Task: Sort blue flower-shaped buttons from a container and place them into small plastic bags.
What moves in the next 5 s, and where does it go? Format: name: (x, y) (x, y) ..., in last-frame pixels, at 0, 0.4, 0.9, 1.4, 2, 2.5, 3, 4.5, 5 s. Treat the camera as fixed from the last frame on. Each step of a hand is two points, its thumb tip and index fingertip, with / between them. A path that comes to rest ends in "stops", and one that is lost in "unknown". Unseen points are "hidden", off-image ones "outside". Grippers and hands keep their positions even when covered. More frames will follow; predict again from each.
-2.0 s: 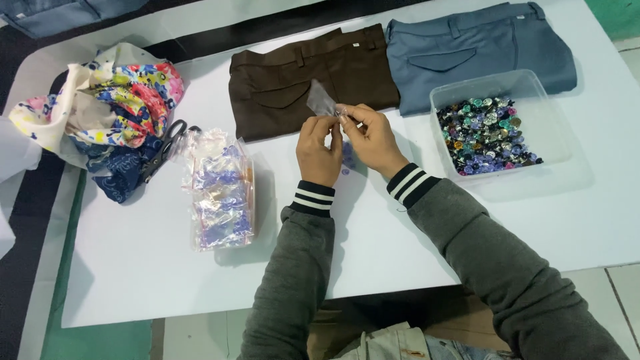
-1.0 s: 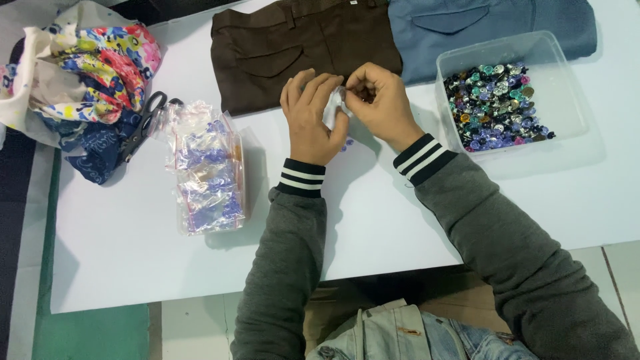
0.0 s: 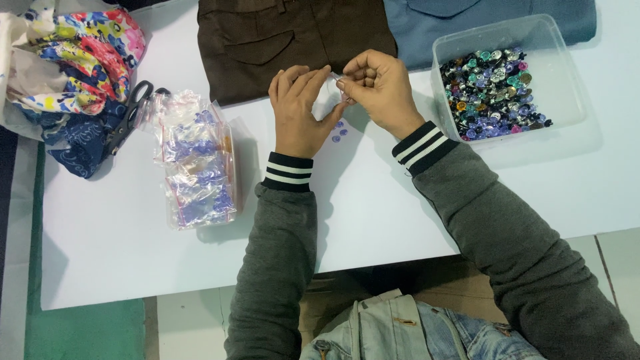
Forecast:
small clear zip bag: (329, 95) (299, 86) (308, 88) (325, 89) (309, 85) (321, 87) (300, 81) (315, 83) (317, 83)
blue flower button: hidden (333, 106) (335, 106) (334, 75) hidden hidden hidden hidden hidden
blue flower button: hidden (338, 116) (338, 116) (338, 116) (347, 97) (356, 78) hidden hidden hidden
small bunch of blue flower buttons: (339, 132) (339, 132) (339, 132) (339, 132) (339, 132) (339, 132) (339, 132) (339, 132) (350, 115)
left hand: (344, 98)/(330, 70) (314, 88)/(294, 63) (322, 90)/(304, 66) (341, 94)/(324, 66) (325, 85)/(305, 59) (336, 89)/(317, 61) (315, 80)/(292, 56) (334, 83)/(311, 57) (336, 84)/(314, 57)
right hand: (336, 83)/(344, 76) (342, 100)/(330, 91) (339, 103)/(337, 107) (341, 76)/(328, 57) (346, 119)/(329, 121) (354, 80)/(343, 75) (345, 110)/(327, 99) (342, 126)/(336, 117) (353, 118)/(342, 117)

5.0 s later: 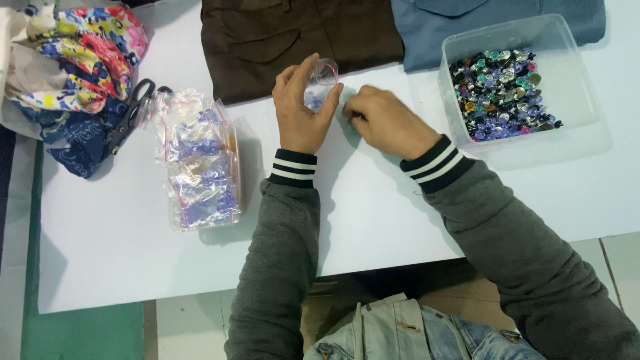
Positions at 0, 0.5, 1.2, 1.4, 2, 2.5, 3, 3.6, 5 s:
small clear zip bag: (320, 84) (347, 95) (349, 99) (357, 111) (350, 95) (333, 86) (363, 91) (277, 134) hidden
left hand: (339, 85)/(318, 58) (363, 98)/(347, 67) (350, 95)/(358, 89) (348, 91)/(344, 100) (332, 92)/(326, 98) (323, 87)/(319, 90) (360, 76)/(337, 45) (259, 138)/(244, 122) (339, 159)/(331, 138)
right hand: (355, 119)/(345, 118) (362, 74)/(352, 61) (362, 96)/(364, 103) (357, 96)/(358, 99) (356, 75)/(353, 60) (341, 97)/(343, 93) (365, 66)/(360, 64) (298, 127)/(302, 133) (348, 113)/(351, 85)

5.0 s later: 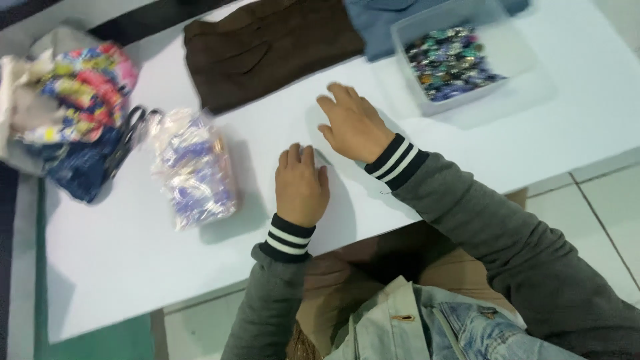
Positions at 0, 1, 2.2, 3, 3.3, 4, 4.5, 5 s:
left hand: (321, 169)/(310, 150) (412, 68)/(420, 77) (402, 55)/(410, 60) (407, 31)/(421, 26) (410, 31)/(426, 26) (405, 36)/(422, 20) (406, 33)/(423, 25) (412, 29)/(424, 28)
right hand: (323, 126)/(321, 102) (472, 44)/(449, 48) (443, 20)/(427, 23) (464, 5)/(453, 1) outside (431, 49)/(422, 39) (449, 20)/(438, 20) (455, 4)/(445, 5)

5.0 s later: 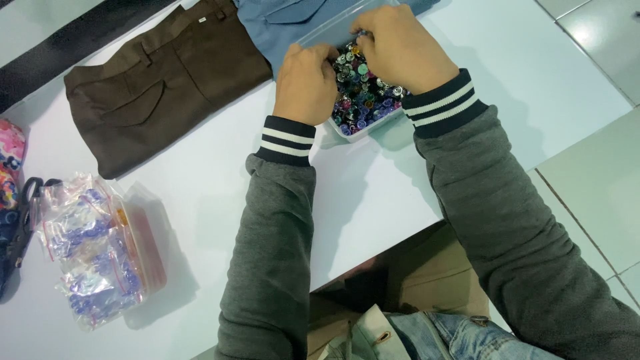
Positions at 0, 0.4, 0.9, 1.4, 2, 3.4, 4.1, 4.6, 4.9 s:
left hand: (322, 63)/(336, 57) (320, 64)/(337, 55) (337, 63)/(346, 36) (338, 50)/(346, 49) (333, 57)/(344, 50) (322, 45)/(332, 34) (349, 43)/(360, 31) (344, 52)/(348, 42) (339, 48)/(342, 36)
right hand: (359, 32)/(351, 32) (361, 84)/(377, 75) (351, 33)/(344, 10) (359, 33)/(350, 34) (367, 60)/(370, 68) (367, 75)/(347, 82) (357, 27)/(395, 48) (382, 37)/(370, 41) (355, 24)/(354, 43)

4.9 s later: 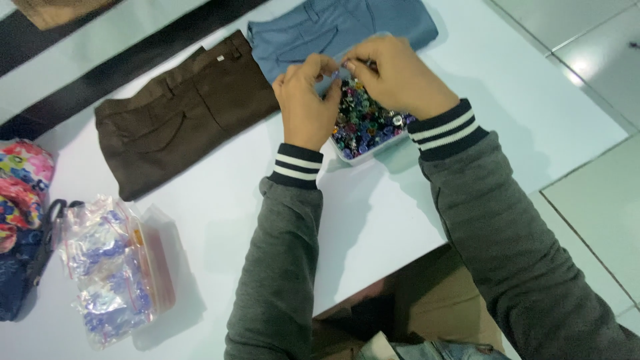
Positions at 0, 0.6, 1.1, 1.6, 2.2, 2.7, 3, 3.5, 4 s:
blue flower button: hidden (325, 68) (290, 109) (252, 143) (219, 173) hidden hidden hidden (236, 163)
blue flower button: (343, 66) (335, 55) hidden hidden (239, 158) stops
left hand: (334, 83)/(336, 74) (332, 69)/(328, 67) (289, 108)/(293, 103) (232, 168)/(233, 161) (223, 168)/(227, 156) (225, 166)/(215, 153) (219, 155)/(221, 184) (289, 127)/(286, 111) (311, 96)/(326, 92)
right hand: (346, 63)/(347, 79) (349, 56)/(335, 52) (305, 79)/(296, 72) (249, 156)/(243, 154) (251, 153)/(243, 148) (236, 163)/(230, 152) (238, 162)/(269, 172) (362, 70)/(364, 45) (364, 101)/(368, 110)

